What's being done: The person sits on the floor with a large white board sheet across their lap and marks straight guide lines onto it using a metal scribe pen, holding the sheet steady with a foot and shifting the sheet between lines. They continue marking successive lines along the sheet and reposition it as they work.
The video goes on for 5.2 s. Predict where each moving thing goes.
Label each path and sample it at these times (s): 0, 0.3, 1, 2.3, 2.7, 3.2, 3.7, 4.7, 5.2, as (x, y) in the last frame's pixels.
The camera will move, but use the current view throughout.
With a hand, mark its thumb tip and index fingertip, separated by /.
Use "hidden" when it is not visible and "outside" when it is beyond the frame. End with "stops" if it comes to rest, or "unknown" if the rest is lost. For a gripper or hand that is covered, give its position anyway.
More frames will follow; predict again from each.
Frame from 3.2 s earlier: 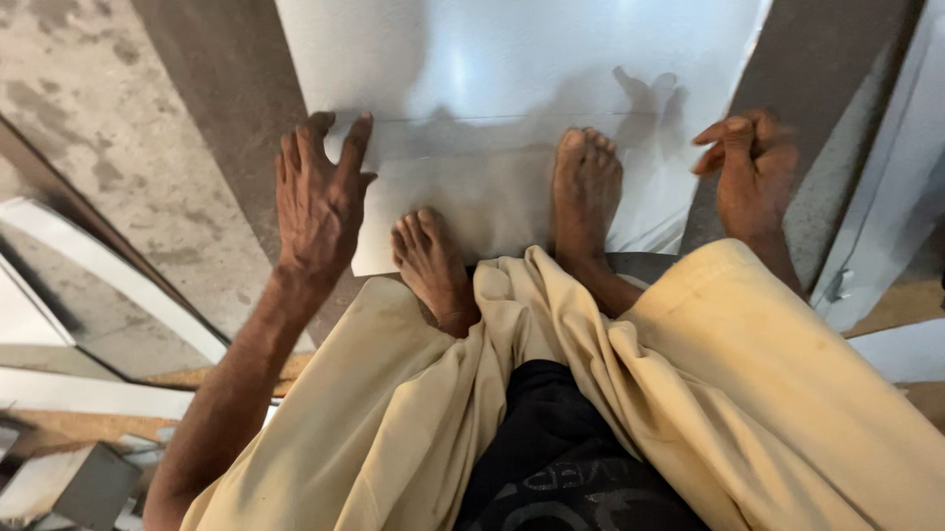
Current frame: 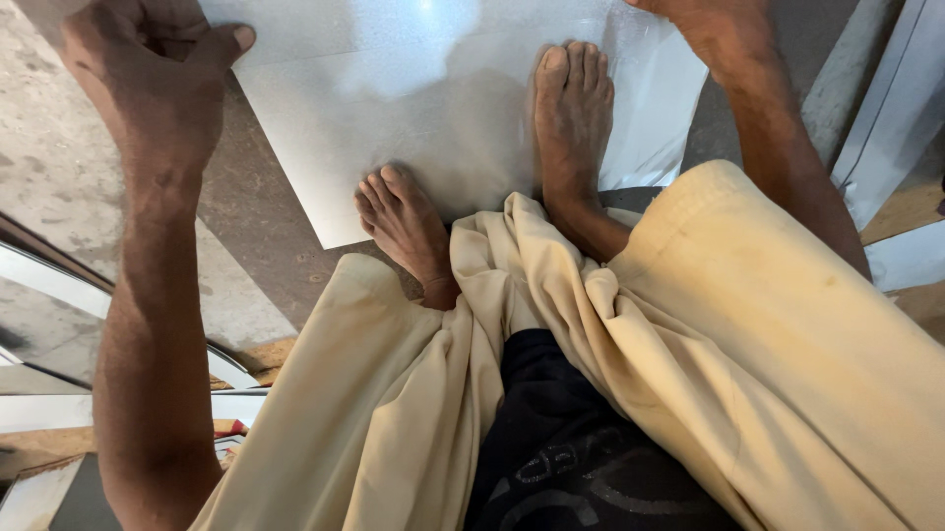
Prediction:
metal scribe pen: hidden hidden hidden outside outside outside outside outside (782, 8)
narrow silvery metal template strip: (431, 27) (432, 28) (432, 22) outside outside stops

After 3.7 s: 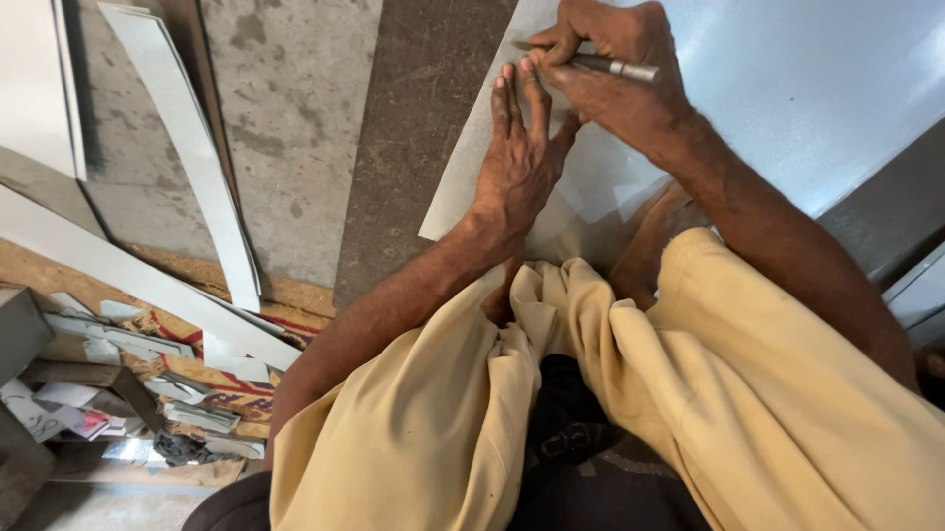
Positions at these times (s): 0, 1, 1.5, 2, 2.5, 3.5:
metal scribe pen: (588, 60) (828, 239) (807, 271) (781, 275) (780, 246) (776, 171)
narrow silvery metal template strip: (628, 153) (628, 153) (628, 153) (628, 153) (617, 148) (562, 64)
left hand: (544, 157)/(573, 101) (531, 184)/(570, 111) (532, 183)/(572, 111) (536, 169)/(579, 107) (559, 137)/(570, 100) (638, 131)/(618, 114)
right hand: (536, 53)/(563, 62) (787, 214)/(804, 232) (789, 237)/(801, 258) (751, 245)/(762, 260) (790, 247)/(747, 261) (711, 178)/(720, 174)

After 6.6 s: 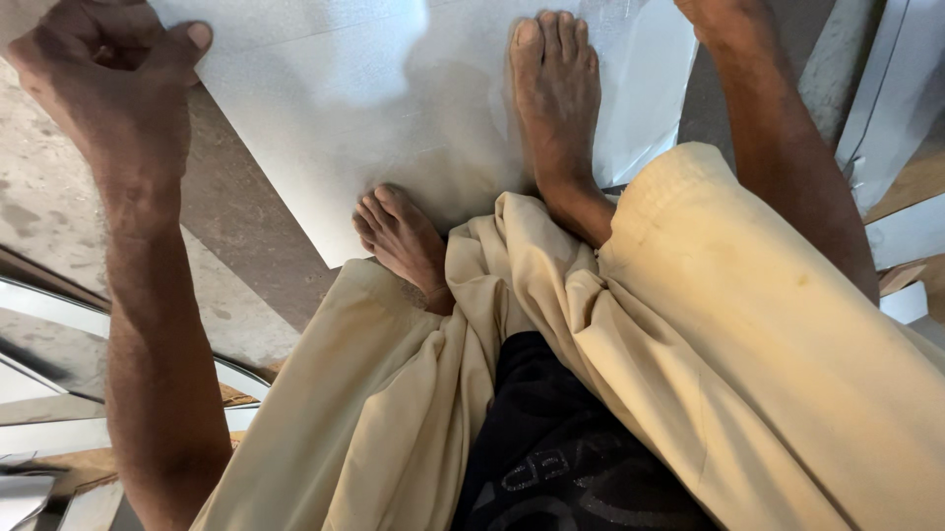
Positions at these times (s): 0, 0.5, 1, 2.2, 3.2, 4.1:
narrow silvery metal template strip: (428, 10) (415, 5) outside outside stops
left hand: (179, 51)/(167, 62) (183, 40)/(171, 71) (185, 23)/(162, 29) (339, 57)/outside (342, 56)/outside (360, 98)/outside

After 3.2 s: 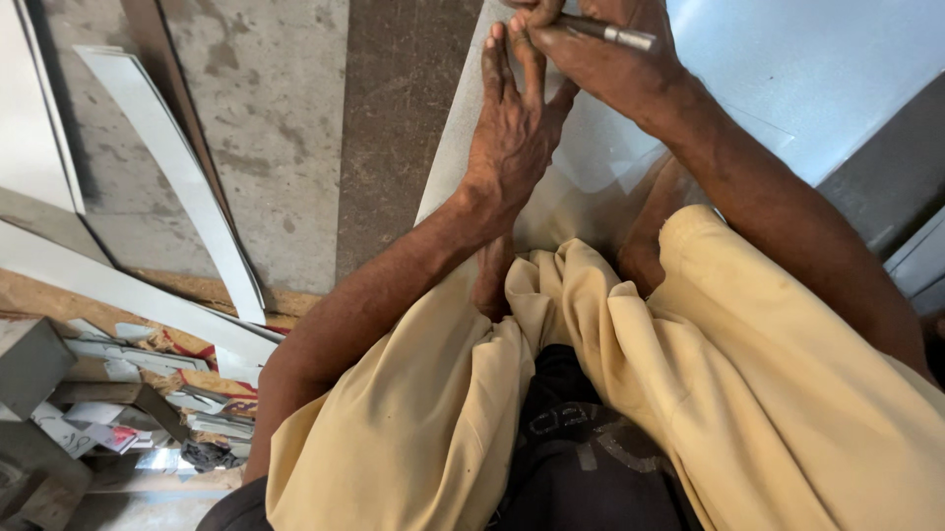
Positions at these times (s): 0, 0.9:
metal scribe pen: (579, 25) (872, 185)
left hand: (546, 119)/(575, 57) (537, 151)/(569, 73)
right hand: (534, 26)/(545, 34) (818, 157)/(840, 179)

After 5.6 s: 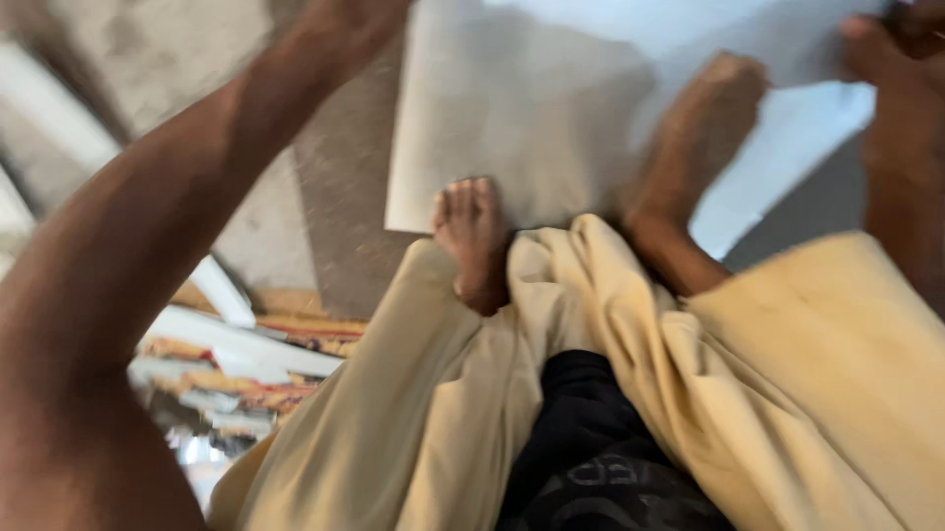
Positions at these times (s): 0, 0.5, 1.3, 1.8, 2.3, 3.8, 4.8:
metal scribe pen: hidden hidden hidden (887, 8) outside outside outside
right hand: (860, 52)/(878, 54) (858, 74)/(877, 83) (841, 10)/(885, 39) (845, 26)/(891, 25) outside outside outside

